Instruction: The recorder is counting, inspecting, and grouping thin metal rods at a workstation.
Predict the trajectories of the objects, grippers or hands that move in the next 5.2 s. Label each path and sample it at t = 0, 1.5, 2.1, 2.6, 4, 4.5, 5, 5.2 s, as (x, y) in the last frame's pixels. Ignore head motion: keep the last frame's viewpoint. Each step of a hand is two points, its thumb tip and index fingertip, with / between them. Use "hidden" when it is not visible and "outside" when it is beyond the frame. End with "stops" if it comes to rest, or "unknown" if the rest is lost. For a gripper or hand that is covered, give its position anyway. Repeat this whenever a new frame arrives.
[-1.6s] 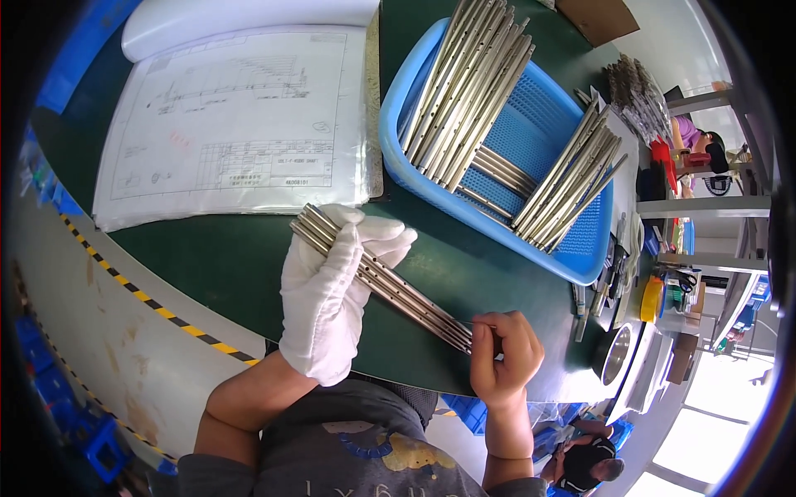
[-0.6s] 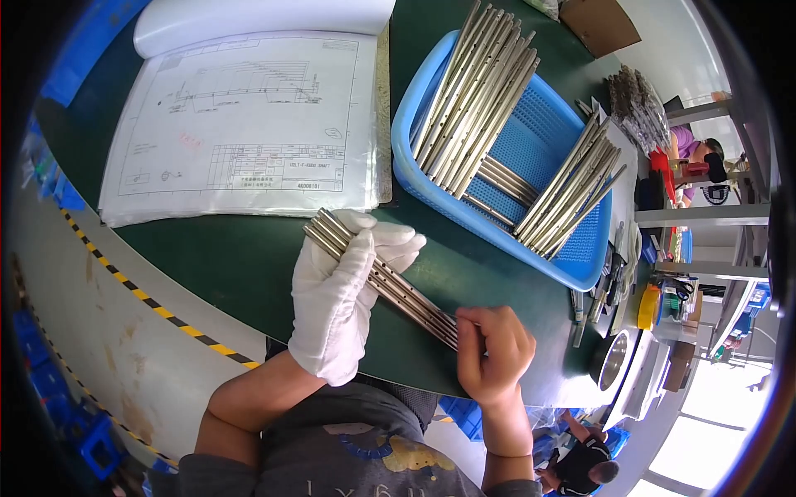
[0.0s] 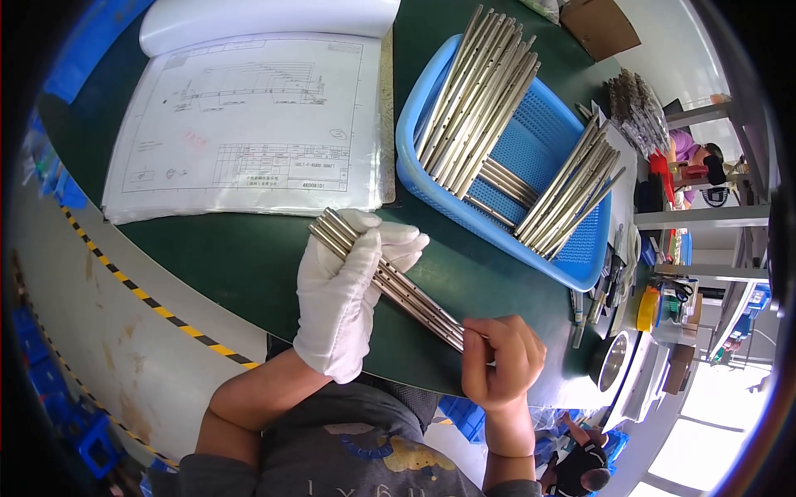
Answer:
right hand: (463, 324)/(467, 322) (468, 333)/(471, 337) (467, 321)/(472, 322) (438, 335)/(443, 333) (449, 309)/(455, 308) (443, 310)/(450, 309) (443, 313)/(449, 312) (438, 317)/(442, 314)

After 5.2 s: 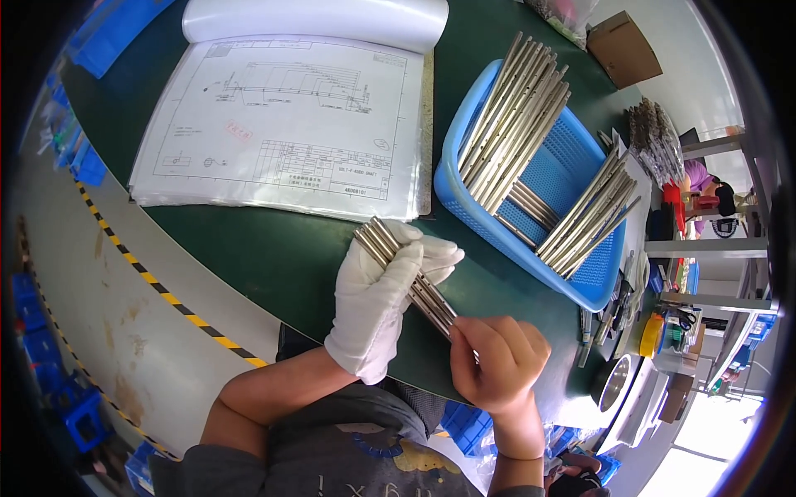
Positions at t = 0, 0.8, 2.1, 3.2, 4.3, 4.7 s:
right hand: (459, 326)/(465, 323) (453, 328)/(459, 327) (445, 307)/(445, 305) (439, 309)/(442, 305) (464, 299)/(465, 301) (514, 310)/(518, 311)

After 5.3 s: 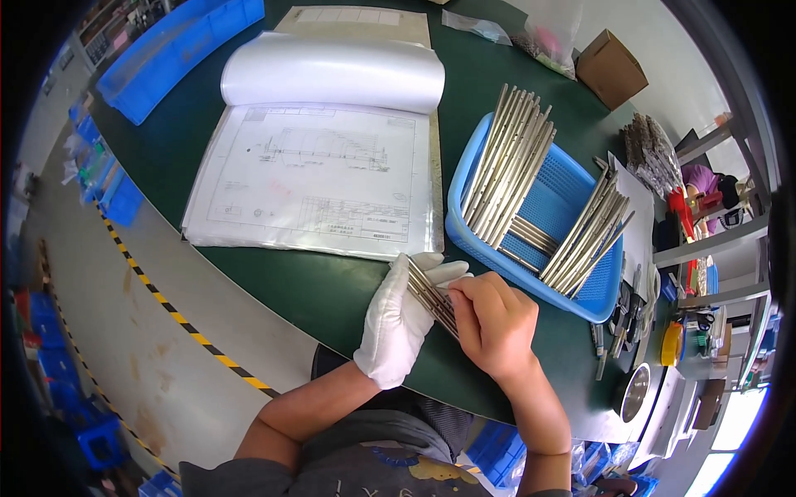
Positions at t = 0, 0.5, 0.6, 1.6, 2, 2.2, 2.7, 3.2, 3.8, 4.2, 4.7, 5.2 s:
bundle of thin metal rods: (445, 314) (441, 310) (440, 310) (437, 308) (436, 310) (430, 309) (415, 306) (402, 303) (420, 321) (539, 339) (581, 291) (576, 273)
thin metal pin gauge: hidden hidden hidden hidden hidden hidden hidden hidden (608, 366) (602, 358) (642, 311) (629, 235)
small clear plastic tube: (601, 367) (601, 367) (601, 367) (601, 367) (601, 367) (601, 367) (601, 367) (601, 367) (601, 367) (597, 361) (639, 336) (641, 258)
left hand: (397, 260)/(440, 261) (412, 265)/(445, 263) (414, 264)/(443, 263) (416, 269)/(443, 267) (414, 266)/(445, 269) (411, 266)/(443, 268) (389, 263)/(411, 262) (364, 241)/(379, 244) (350, 208)/(358, 297) (556, 283)/(520, 357) (592, 312)/(586, 301) (606, 283)/(589, 276)
right hand: (457, 292)/(461, 289) (458, 295)/(460, 292) (456, 296)/(457, 293) (453, 302)/(452, 297) (450, 307)/(451, 301) (444, 305)/(444, 299) (400, 304)/(410, 299) (533, 374)/(550, 358) (584, 382)/(601, 373) (581, 369)/(599, 359) (615, 342)/(637, 325) (625, 260)/(622, 255)

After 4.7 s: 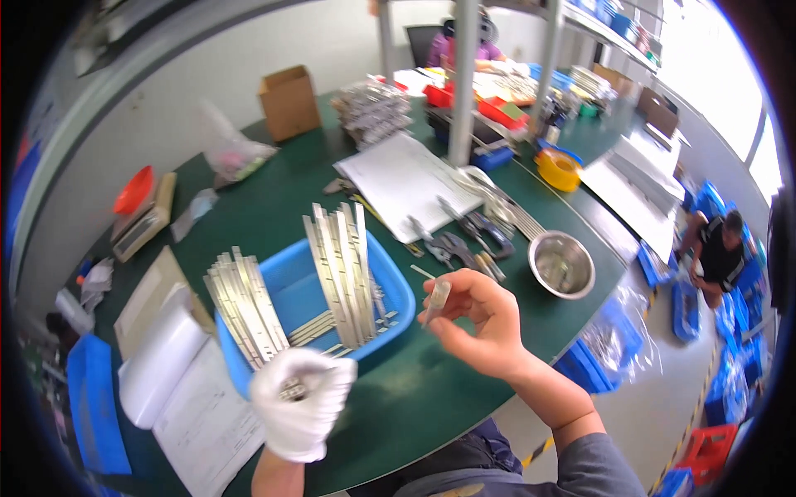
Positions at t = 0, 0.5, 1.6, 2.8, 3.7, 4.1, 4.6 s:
bundle of thin metal rods: (311, 376) (304, 364) (306, 366) (270, 406) (338, 455) (338, 448) (345, 445)
thin metal pin gauge: (424, 273) (284, 309) hidden hidden hidden hidden hidden
small clear plastic tube: (435, 302) (298, 318) (300, 328) hidden hidden hidden hidden
left hand: (346, 367)/(328, 371) (324, 345)/(325, 344) (334, 352)/(334, 348) (169, 353)/(214, 393) (264, 430)/(285, 448) (275, 431)/(291, 439) (283, 420)/(294, 420)
right hand: (435, 323)/(433, 288) (296, 333)/(303, 320) (305, 319)/(293, 329) (534, 273)/(556, 240) (504, 276)/(498, 260) (451, 309)/(445, 295) (319, 426)/(302, 419)

